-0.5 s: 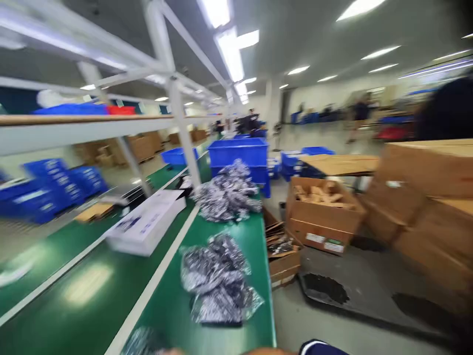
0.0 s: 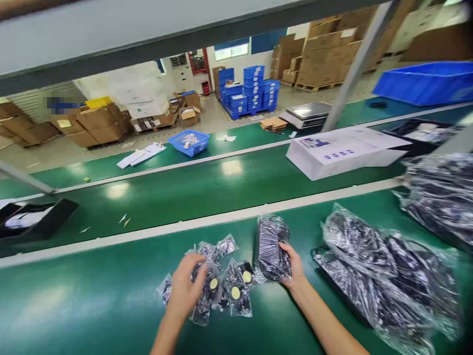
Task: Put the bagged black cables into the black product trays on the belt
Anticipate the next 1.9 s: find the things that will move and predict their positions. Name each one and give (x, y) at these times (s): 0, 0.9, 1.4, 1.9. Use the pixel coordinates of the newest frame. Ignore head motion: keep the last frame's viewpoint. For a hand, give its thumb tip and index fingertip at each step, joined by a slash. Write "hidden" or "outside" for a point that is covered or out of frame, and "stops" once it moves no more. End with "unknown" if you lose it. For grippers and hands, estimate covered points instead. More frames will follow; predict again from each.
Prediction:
bagged black cable with adapter: (272, 248) hidden hidden (146, 209)
small bagged part: (198, 270) (74, 258) (79, 254) hidden
left hand: (206, 269)/(207, 265) (63, 266)/(63, 259) (70, 252)/(69, 253) (82, 253)/(84, 253)

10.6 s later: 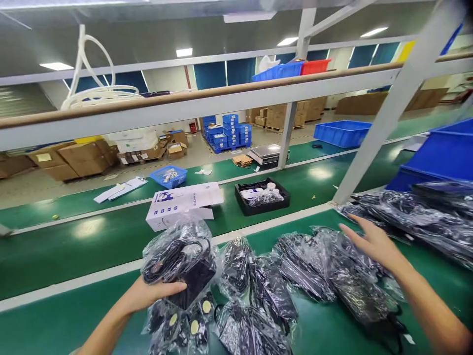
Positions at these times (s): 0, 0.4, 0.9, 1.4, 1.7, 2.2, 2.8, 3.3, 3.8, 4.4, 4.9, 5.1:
bagged black cable with adapter: (181, 261) (191, 316) (145, 296) (145, 293) (145, 333) (80, 327) (87, 316) (55, 322) (136, 291) (153, 280) (185, 256) (204, 247)
left hand: (186, 280)/(188, 264) (187, 351)/(192, 294) (150, 286)/(157, 280) (140, 318)/(152, 282) outside/(152, 293) (84, 329)/(130, 285) (80, 258)/(98, 255) (124, 283)/(151, 285) (112, 295)/(126, 278) (136, 277)/(142, 265) (159, 265)/(162, 254) (188, 274)/(185, 267)

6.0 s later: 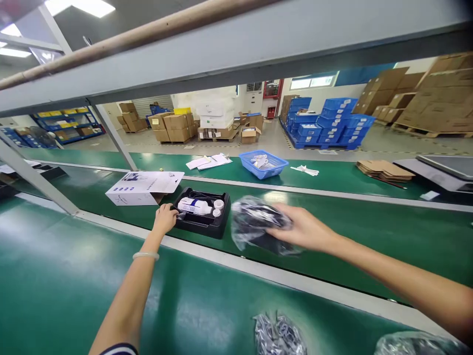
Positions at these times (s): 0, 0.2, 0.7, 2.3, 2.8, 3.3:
bagged black cable with adapter: (260, 225) (208, 204) (202, 217) hidden hidden hidden
left hand: (175, 214)/(179, 214) (178, 217)/(180, 216) (186, 223)/(188, 215) unknown
right hand: (268, 228)/(267, 219) (221, 211)/(221, 201) (208, 224)/(210, 213) outside unknown

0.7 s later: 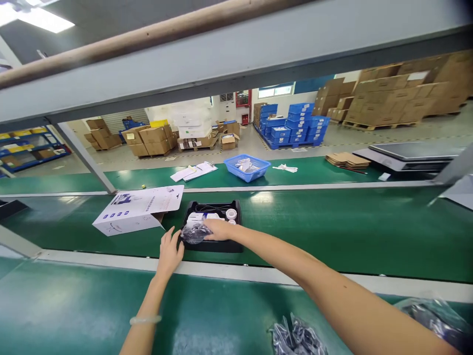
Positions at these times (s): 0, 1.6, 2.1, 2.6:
right hand: (205, 239)/(204, 226) outside unknown

